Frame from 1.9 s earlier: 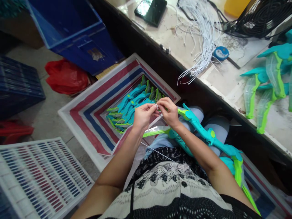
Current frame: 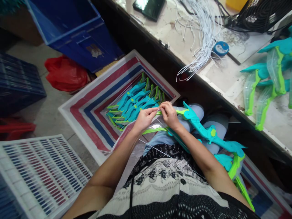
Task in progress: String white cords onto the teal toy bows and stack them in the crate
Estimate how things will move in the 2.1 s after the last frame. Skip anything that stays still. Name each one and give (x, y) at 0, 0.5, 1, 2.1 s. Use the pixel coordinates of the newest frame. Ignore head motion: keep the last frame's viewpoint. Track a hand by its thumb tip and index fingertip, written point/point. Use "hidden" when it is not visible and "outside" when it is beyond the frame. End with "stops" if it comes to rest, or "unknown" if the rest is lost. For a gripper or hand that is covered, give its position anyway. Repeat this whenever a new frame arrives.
teal and green toy bow: (212, 133) (214, 133) (216, 134) (227, 142)
left hand: (160, 111)/(160, 110) (160, 114)/(158, 115) (164, 118)/(161, 119) (198, 116)/(199, 113)
right hand: (161, 107)/(160, 110) (156, 114)/(153, 112) (164, 118)/(163, 119) (246, 155)/(250, 149)

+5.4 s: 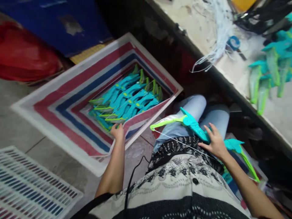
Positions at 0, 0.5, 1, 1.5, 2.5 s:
teal and green toy bow: (206, 137) (217, 129) (224, 133) (228, 134) outside
left hand: (127, 118)/(129, 118) (174, 105)/(166, 97) (191, 119)/(187, 114) (192, 117)/(191, 110) (225, 85)/(222, 85)
right hand: (200, 141)/(204, 126) (204, 130)/(204, 123) (231, 143)/(227, 137) (230, 147)/(229, 146) (232, 113)/(239, 105)

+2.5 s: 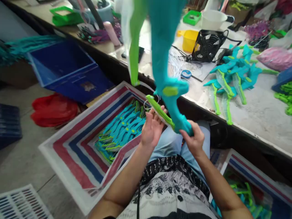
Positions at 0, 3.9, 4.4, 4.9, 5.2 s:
teal and green toy bow: hidden hidden outside (180, 146) (177, 145)
teal and green toy bow: hidden hidden outside (189, 138) (182, 138)

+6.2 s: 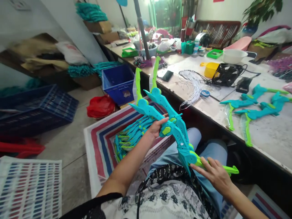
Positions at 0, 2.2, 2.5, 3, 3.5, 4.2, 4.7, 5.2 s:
teal and green toy bow: (167, 130) (187, 156) stops
teal and green toy bow: (175, 121) (195, 143) (198, 143) stops
white cord: hidden hidden hidden (261, 57) (251, 154) outside outside (236, 197)
left hand: (169, 117)/(171, 114) (211, 152)/(208, 147) (200, 117)/(199, 119) (197, 101)/(199, 102) (218, 118)/(217, 118) (271, 209)/(262, 210) outside outside
right hand: (206, 166)/(190, 163) (206, 115)/(203, 117) (201, 92)/(199, 95) (290, 37)/(288, 39) (263, 146)/(266, 153) (280, 207)/(276, 206) outside outside/(266, 215)

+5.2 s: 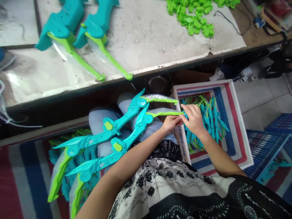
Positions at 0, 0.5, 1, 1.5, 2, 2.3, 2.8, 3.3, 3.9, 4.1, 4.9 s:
teal and green toy bow: (118, 147) (123, 145) (126, 145) (143, 146) (138, 149) (137, 150) (137, 151) (124, 167) (114, 175) (105, 178) (76, 193)
white cord: (164, 124) (141, 143) (151, 141) (142, 170) (122, 171) (122, 171) (121, 172) (123, 178) (107, 177) (92, 175) (103, 177)
left hand: (185, 117)/(183, 121) (62, 187)/(65, 196) (79, 205)/(89, 191) outside outside/(5, 215) outside/(6, 215) outside outside/(5, 218) outside/(1, 214) outside outside
right hand: (180, 113)/(179, 107) (180, 115)/(178, 112) (119, 158)/(117, 152) (123, 161)/(109, 159) (124, 158)/(112, 155) (124, 158)/(112, 155) (124, 160)/(111, 157) (28, 210)/(22, 208) outside outside outside

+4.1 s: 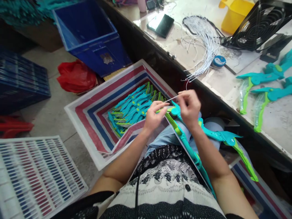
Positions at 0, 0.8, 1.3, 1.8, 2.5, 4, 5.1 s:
teal and green toy bow: (195, 157) (190, 147) (194, 150) (195, 158) (192, 158) (195, 146) (195, 146)
teal and green toy bow: (202, 127) (202, 127) (202, 127) (202, 127) (202, 127) (202, 127) (195, 124)
white cord: (177, 137) (190, 151) (197, 154) (182, 148) (176, 151) (165, 170) (165, 170)
white cord: hidden hidden hidden hidden hidden (189, 88) (237, 139)
left hand: (166, 106)/(168, 108) (169, 101)/(166, 103) (172, 104)/(170, 103) (168, 110)/(168, 111) (163, 119)/(164, 120) (144, 124)/(141, 120) (244, 178)/(249, 179)
right hand: (181, 95)/(180, 100) (168, 102)/(162, 98) (170, 101)/(167, 103) (170, 108)/(167, 110) (159, 120)/(156, 117) (182, 101)/(180, 103) (260, 185)/(251, 181)

